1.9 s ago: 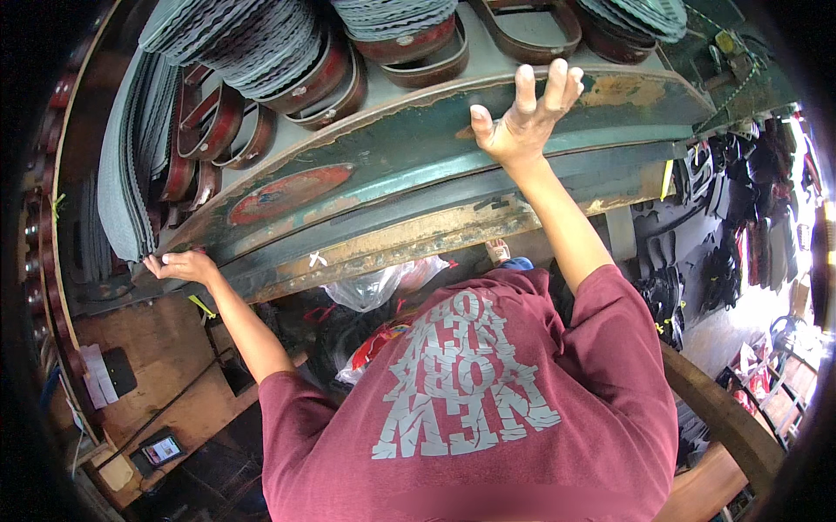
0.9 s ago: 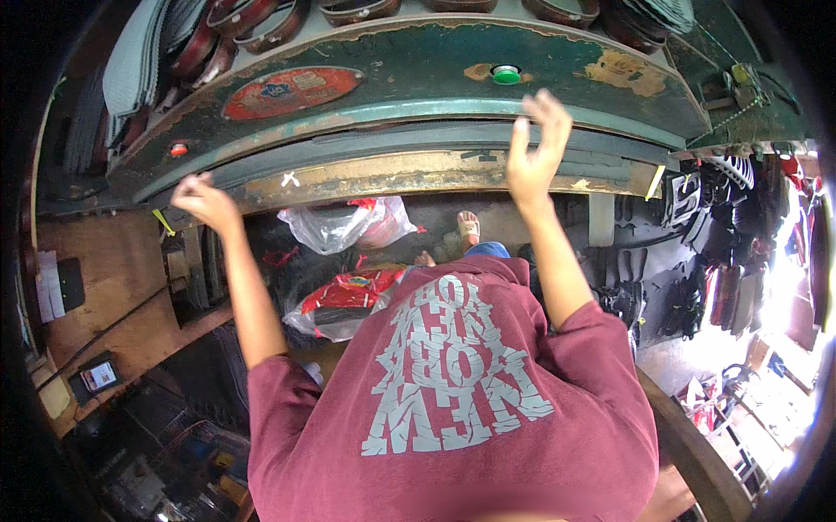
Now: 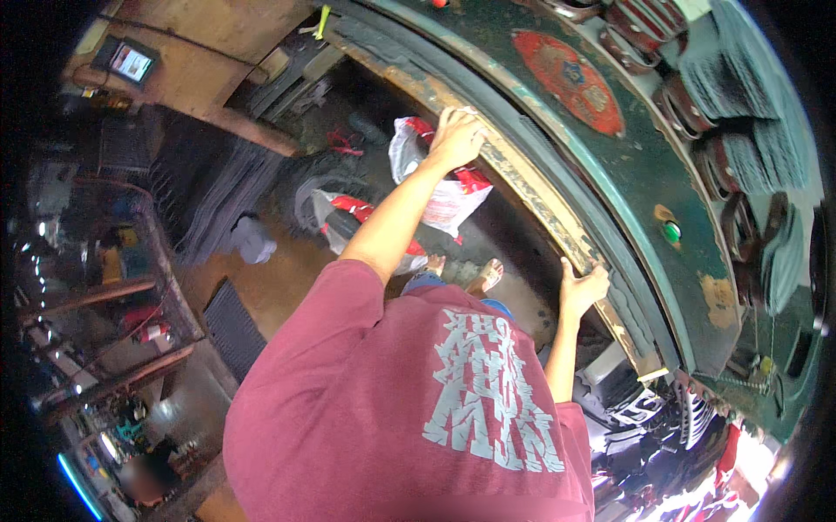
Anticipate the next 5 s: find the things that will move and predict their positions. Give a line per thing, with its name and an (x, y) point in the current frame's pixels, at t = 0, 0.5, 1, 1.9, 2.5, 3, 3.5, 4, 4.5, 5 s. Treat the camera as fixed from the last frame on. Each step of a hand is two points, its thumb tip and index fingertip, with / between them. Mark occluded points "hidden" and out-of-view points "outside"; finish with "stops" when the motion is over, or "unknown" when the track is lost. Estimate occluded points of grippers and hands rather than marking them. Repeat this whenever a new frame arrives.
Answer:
sliding press bed with grey cutting mat: (529, 193) (530, 171) (535, 160) (517, 180) stops
sole-shaped metal cutting die: hidden hidden hidden (556, 195) (621, 249) (622, 238) (602, 206) (598, 213) (618, 267) (628, 251)
grey treaded rubber sole: hidden hidden hidden (557, 191) (615, 237) (614, 231) (606, 197) (600, 206) (615, 257) (627, 232)
grey rubber offcut with sole-shaped hole: hidden hidden hidden (579, 170) (567, 175) (430, 38) (288, 96) hidden hidden hidden
left hand: (481, 136)/(481, 131) (480, 128)/(477, 123) (485, 123)/(477, 115) (490, 97)/(503, 102) (538, 160)/(537, 144) (375, 69)/(366, 71) (247, 109)/(237, 111) (298, 174)/(289, 176) (603, 250)/(615, 229) (613, 294)/(639, 250)
right hand: (563, 261)/(593, 260) (562, 253)/(589, 252) (563, 248)/(590, 247) (531, 200)/(534, 196) (656, 245)/(649, 220) (637, 217)/(636, 218) (591, 189)/(597, 185) (586, 252)/(588, 243) (634, 286)/(618, 267) (632, 266)/(622, 249)

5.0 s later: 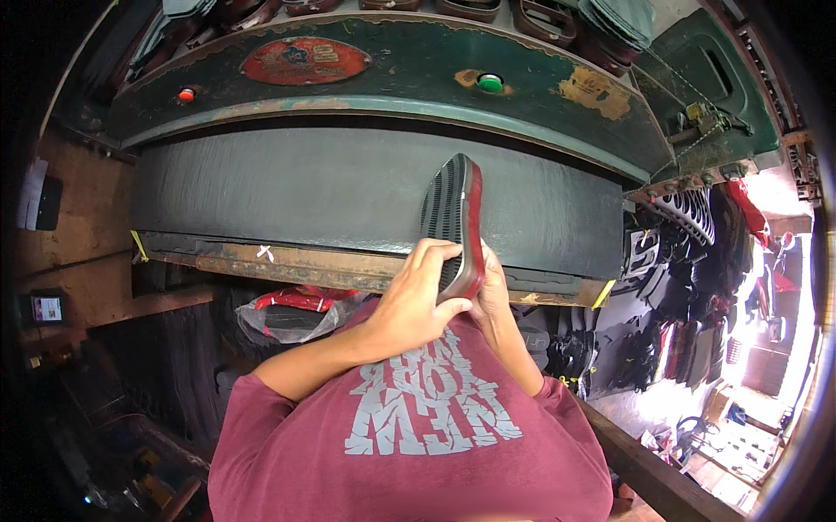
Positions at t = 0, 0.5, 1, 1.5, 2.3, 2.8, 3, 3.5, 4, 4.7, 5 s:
sole-shaped metal cutting die: (468, 228) (465, 239) (469, 250) (549, 286) (534, 229) (548, 228) stops
grey treaded rubber sole: (445, 222) (443, 229) (443, 229) (317, 290) (640, 0) (643, 7) (643, 7) (636, 2) hidden hidden hidden
stack of grey rubber soles: (620, 20) (620, 20) (620, 20) (620, 20) (620, 20) (620, 20) (620, 20) (617, 6) (538, 158) (422, 194) (425, 194)
left hand: (465, 305)/(457, 245) (468, 316)/(449, 235) (446, 293)/(435, 245) (203, 250)/(220, 215) outside outside outside (617, 28)/outside (455, 226)/(427, 128) (365, 225)/(339, 171) (333, 200)/(330, 170)
right hand: (473, 252)/(459, 234) (462, 265)/(452, 242) (440, 261)/(448, 266) (553, 313)/(546, 297) (503, 254)/(513, 238) (632, 163)/(631, 135) (677, 21)/(652, 21) outside (598, 181)/(618, 140) (476, 215)/(495, 157) (476, 217)/(500, 149)

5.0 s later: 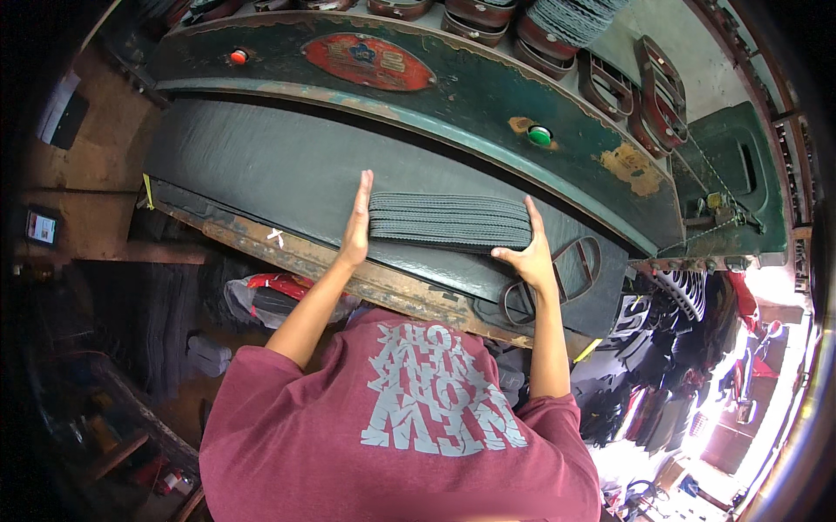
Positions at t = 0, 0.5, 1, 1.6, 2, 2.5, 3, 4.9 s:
left hand: (363, 206)/(364, 174) (366, 207)/(369, 178) (367, 261)/(364, 234) (374, 258)/(371, 234) (376, 253)/(372, 228) (378, 251)/(375, 226) (378, 251)/(372, 226) (378, 228)/(372, 209)

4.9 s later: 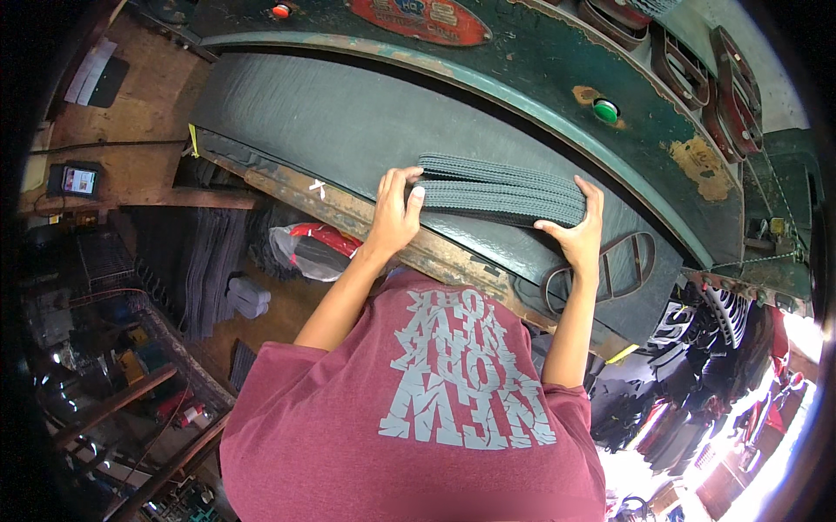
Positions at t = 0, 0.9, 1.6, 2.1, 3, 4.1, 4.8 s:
stack of grey rubber soles: (500, 191) (500, 192) (501, 194) (504, 191) (746, 80) (746, 87) (746, 87)
left hand: (422, 189)/(419, 168) (423, 190)/(420, 172) (423, 183)/(421, 163) (441, 216)/(441, 152) (723, 65)/(679, 27) (348, 280)/(363, 271) (332, 234)/(325, 232)

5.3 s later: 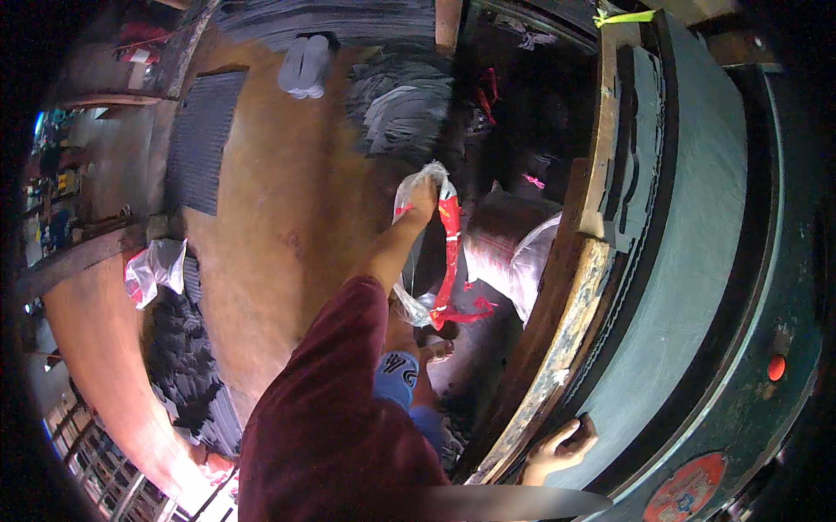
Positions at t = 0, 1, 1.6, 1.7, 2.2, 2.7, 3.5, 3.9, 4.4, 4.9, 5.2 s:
curved grey ribbed rubber sheets: (425, 254) (425, 241) (432, 359) (444, 477) hidden hidden hidden hidden hidden hidden (708, 505)
left hand: (432, 184)/(430, 175) (422, 203)/(423, 186) (401, 377)/(405, 343) (376, 494)/(392, 442) unknown
right hand: (579, 421)/(583, 418) (578, 414)/(578, 410) (563, 416)/(562, 408) (561, 426)/(558, 418) (562, 501)/(565, 493) (510, 495)/(514, 490) (516, 482)/(517, 477) (514, 483)/(516, 479) (515, 484)/(517, 480) (516, 483)/(519, 479) (509, 499)/(512, 494)

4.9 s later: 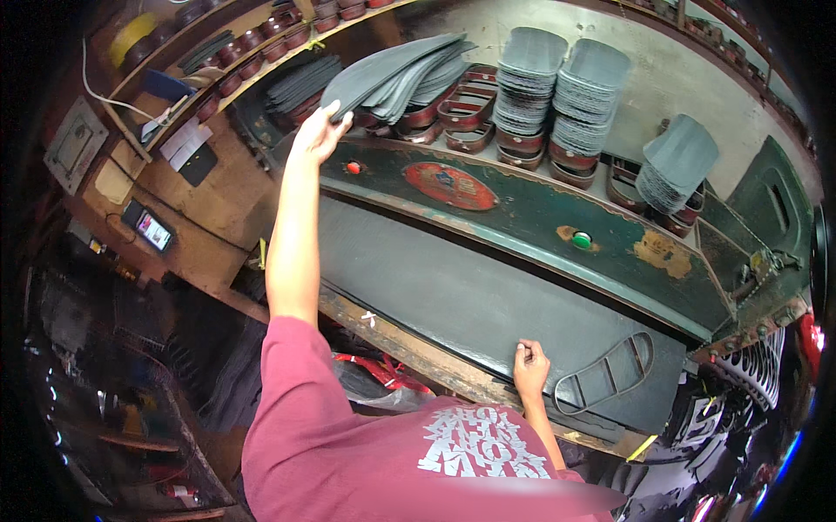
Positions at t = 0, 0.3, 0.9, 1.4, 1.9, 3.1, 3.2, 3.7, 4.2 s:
curved grey ribbed rubber sheets: (381, 69) (379, 189) (470, 334) (468, 329) (456, 268) (476, 324) (475, 324) (479, 321) (479, 313)
left hand: (334, 104)/(337, 102) (329, 266)/(336, 252) (428, 327)/(433, 300) (500, 389)/(516, 381) (389, 229)/(400, 206) (423, 311)/(421, 295) (422, 313)/(422, 299) (420, 312)/(420, 296) (414, 311)/(422, 287)
right hand: (522, 347)/(522, 345) (539, 354)/(538, 352) (525, 403)/(530, 392) (515, 412)/(523, 404) (513, 390)/(521, 382) (531, 359)/(548, 351) (528, 358)/(544, 352) (528, 347)/(546, 344) (523, 373)/(541, 347)

